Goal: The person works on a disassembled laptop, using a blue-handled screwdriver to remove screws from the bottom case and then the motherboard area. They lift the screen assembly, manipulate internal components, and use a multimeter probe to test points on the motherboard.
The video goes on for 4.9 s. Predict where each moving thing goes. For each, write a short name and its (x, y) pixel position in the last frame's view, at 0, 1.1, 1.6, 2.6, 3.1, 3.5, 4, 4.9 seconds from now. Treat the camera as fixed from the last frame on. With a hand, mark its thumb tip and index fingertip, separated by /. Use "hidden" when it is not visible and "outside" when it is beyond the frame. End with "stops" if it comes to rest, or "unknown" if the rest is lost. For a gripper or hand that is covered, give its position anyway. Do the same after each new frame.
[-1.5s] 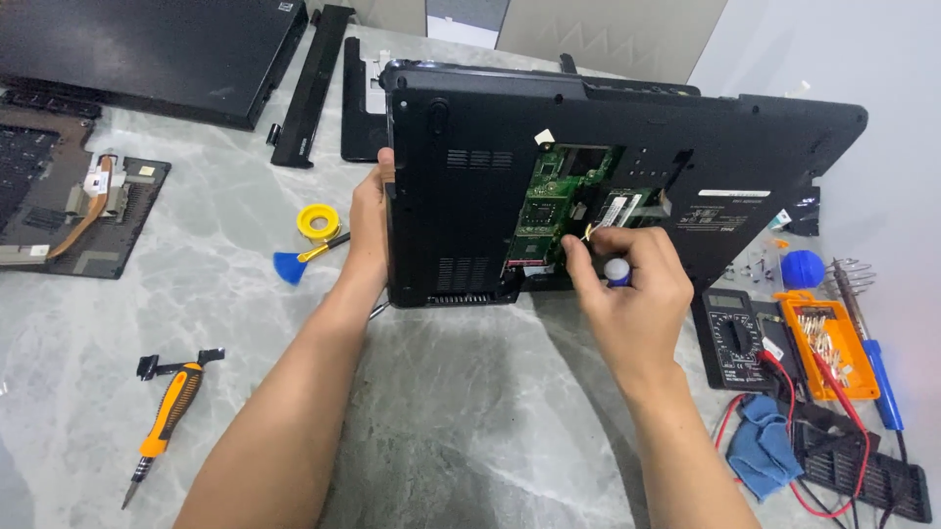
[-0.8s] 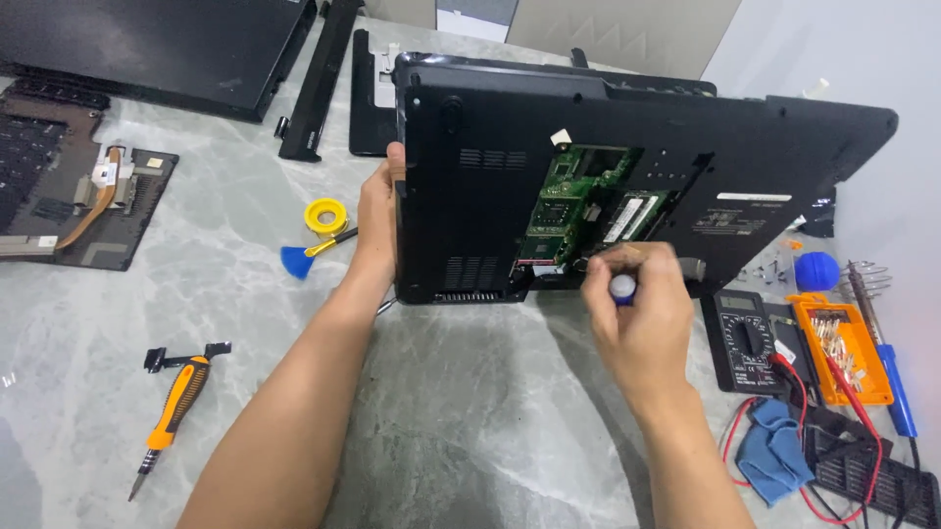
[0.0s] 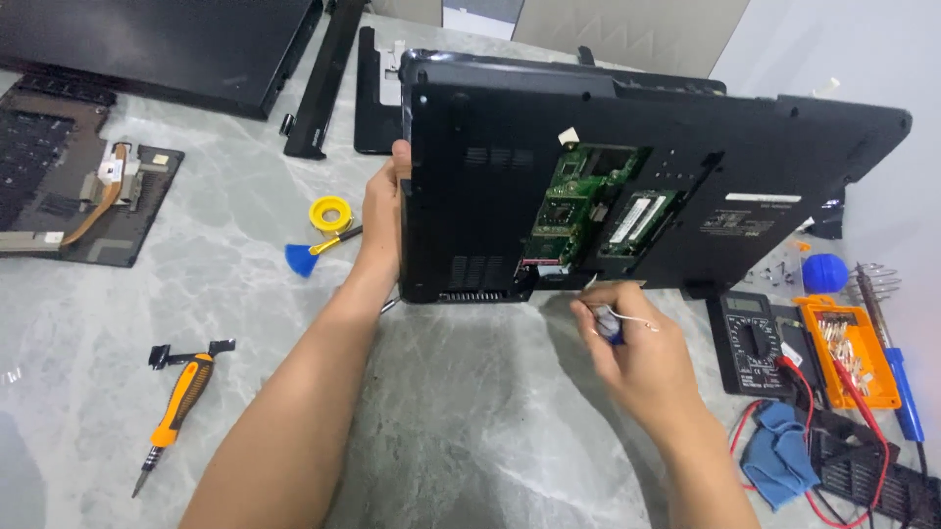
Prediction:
black Dell laptop: (617, 188) (616, 201) (611, 211) (590, 322) (588, 312) (586, 312) (579, 305) (576, 303)
blue-handled screwdriver: (609, 323) outside outside outside outside (726, 420) (689, 296) (708, 293)
thin black and white antenna wires: (615, 313) (603, 320) (603, 320) (603, 320) (603, 320) (603, 320) (589, 319) (584, 327)
left hand: (401, 140)/(435, 183) (428, 166)/(441, 172) (421, 141)/(449, 161) (439, 143)/(441, 185) (437, 143)/(438, 187) (434, 143)/(434, 187) (422, 149)/(443, 162) (424, 146)/(446, 173)
right hand: (578, 312)/(586, 304) outside (834, 272)/(919, 227) outside outside (688, 418)/(679, 410) (601, 351)/(607, 350) (606, 338)/(606, 342)

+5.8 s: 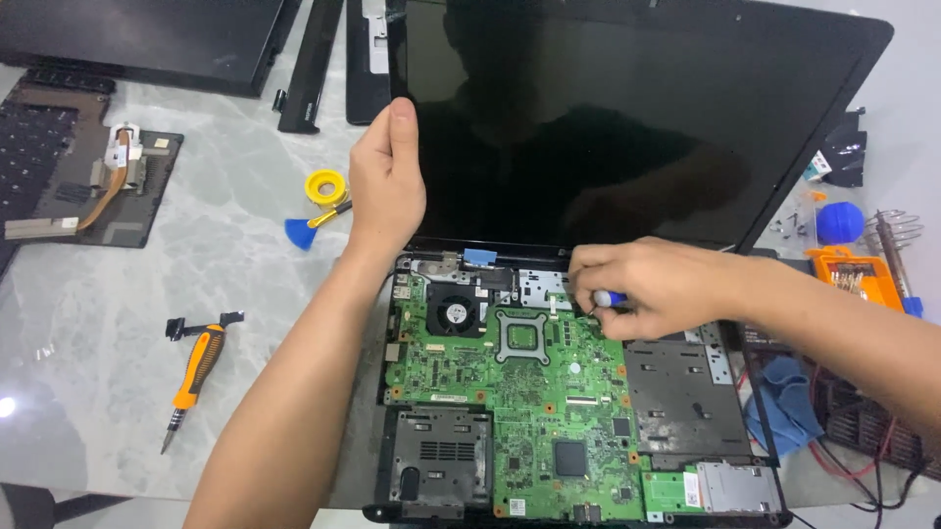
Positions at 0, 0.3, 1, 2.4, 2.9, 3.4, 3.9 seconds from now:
black Dell laptop: (570, 267) (563, 268) (571, 271) (577, 276) (580, 274) (589, 276) (592, 270)
blue-handled screwdriver: (610, 300) (605, 280) (642, 278) (717, 301) (735, 370) (770, 444) (741, 488)
thin black and white antenna wires: (582, 304) (582, 306) (597, 272) (633, 290) (680, 368) (638, 372) (638, 372)
left hand: (401, 113)/(429, 140) (395, 116)/(428, 145) (410, 110)/(421, 152) (414, 113)/(420, 156) (418, 109)/(424, 152) (412, 112)/(411, 158) (408, 120)/(409, 165)
right hand: (600, 317)/(596, 315) (609, 310)/(611, 301) (612, 277)/(622, 273) (669, 292)/(678, 292) (677, 385)/(657, 355) (710, 411)/(698, 421) (674, 486)/(677, 444)

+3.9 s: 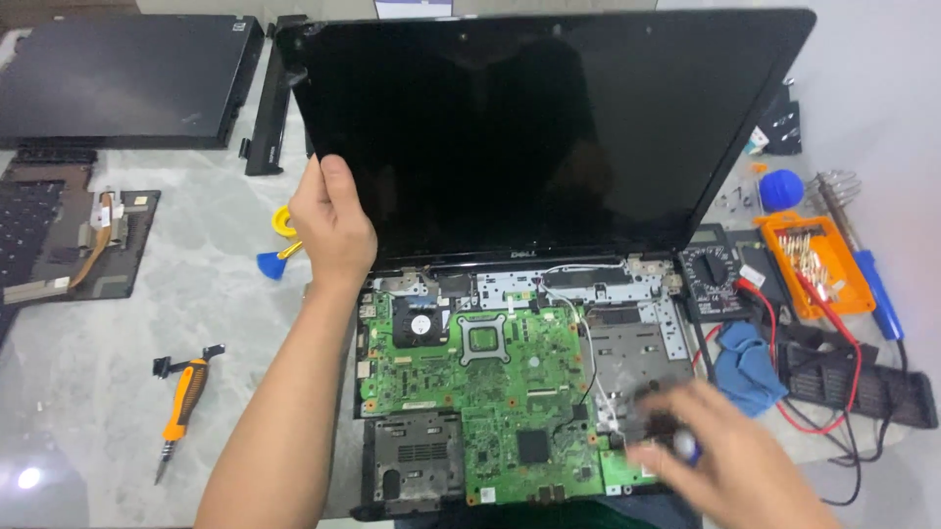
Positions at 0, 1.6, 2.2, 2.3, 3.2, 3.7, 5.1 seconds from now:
blue-handled screwdriver: (687, 447) (784, 490) hidden hidden hidden (803, 382) (592, 332)
left hand: (334, 163)/(345, 200) (323, 162)/(354, 201) (320, 179)/(358, 193) (319, 179)/(359, 193) (335, 175)/(368, 166) (343, 181)/(366, 166) (318, 184)/(352, 192)
right hand: (626, 454)/(632, 416) (716, 471)/(696, 436) unknown

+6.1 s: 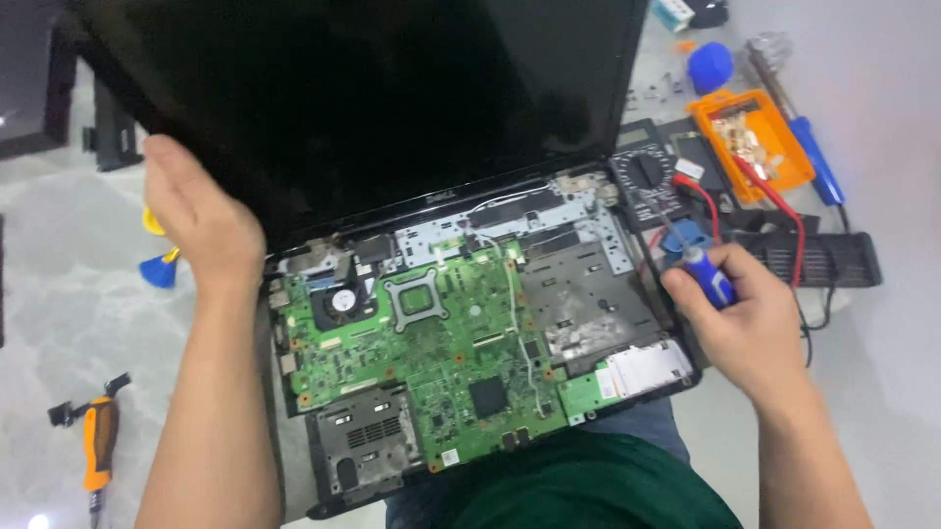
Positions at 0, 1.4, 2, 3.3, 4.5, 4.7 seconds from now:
black Dell laptop: (445, 217) (468, 201) (456, 197) (444, 211) (446, 219) (446, 219)
blue-handled screwdriver: (697, 262) (670, 288) (670, 276) (698, 295) (676, 383) (674, 384)
left hand: (158, 148)/(195, 127) (158, 188)/(161, 143) (34, 245)/(188, 202) (186, 220)/(200, 228) (530, 482)/(523, 433) (523, 475)/(523, 434)
right hand: (670, 277)/(691, 281) (666, 298)/(680, 275) (666, 288)/(674, 272) (711, 305)/(706, 326) (713, 359)/(725, 385) (711, 359)/(722, 386)

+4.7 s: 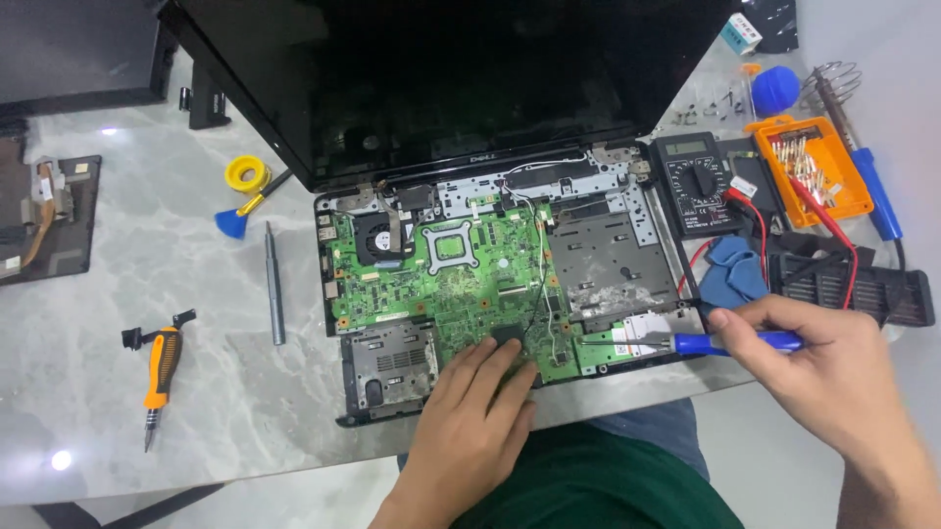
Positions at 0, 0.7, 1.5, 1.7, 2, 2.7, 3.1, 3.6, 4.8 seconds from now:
blue-handled screwdriver: (682, 342) (686, 338) (629, 327) (620, 315) (615, 318) (638, 320) (666, 298) (630, 300) (671, 316)
left hand: (531, 405)/(535, 369) (530, 397)/(535, 368) (530, 398)/(533, 367) (527, 399)/(532, 368) (526, 399)/(527, 367) (624, 329)/(611, 324) (614, 330)/(601, 334) (604, 352)/(571, 318) (584, 351)/(580, 339)
right hand: (720, 319)/(729, 347) (723, 312)/(738, 349) (633, 353)/(648, 328) (640, 342)/(605, 299) (643, 336)/(584, 261) (634, 288)/(606, 288) (600, 298)/(597, 248) (667, 319)/(646, 269) (688, 311)/(659, 275)

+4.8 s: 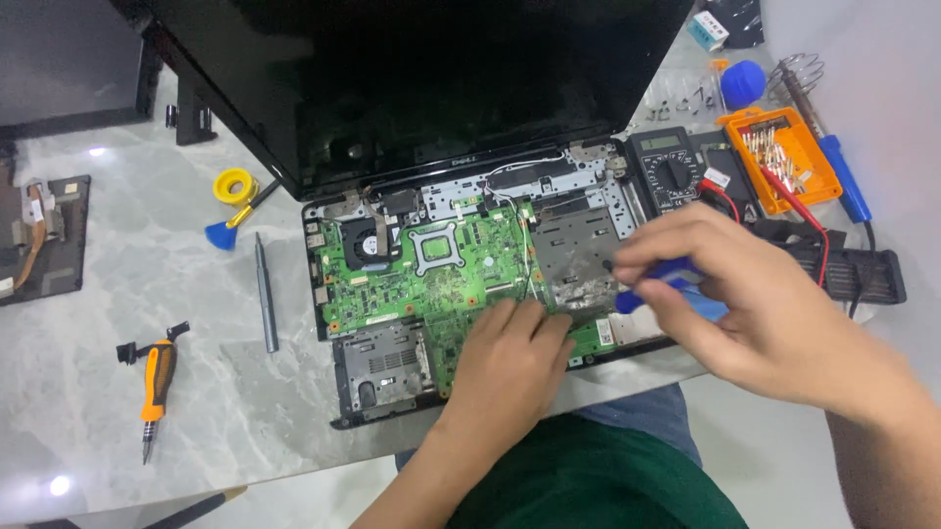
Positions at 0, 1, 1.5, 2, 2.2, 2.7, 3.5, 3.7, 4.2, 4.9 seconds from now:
blue-handled screwdriver: (635, 298) (727, 308) (785, 330) (795, 363) (797, 342) (793, 311) (763, 290) (749, 288) (748, 288) (761, 294)
left hand: (564, 340)/(559, 329) (641, 343)/(627, 325) (701, 174)/(688, 167) (710, 101)/(705, 90) (723, 89)/(720, 98) (661, 401)/(657, 345) (623, 414)/(628, 347) stops
right hand: (649, 292)/(623, 260) (783, 280)/(787, 260) (885, 277)/(834, 288) (902, 296)/(841, 329) (908, 284)/(850, 312) (904, 252)/(879, 292) (851, 239)/(853, 268) (819, 241)/(830, 260) (819, 243)/(829, 262) (774, 311)/(728, 284)

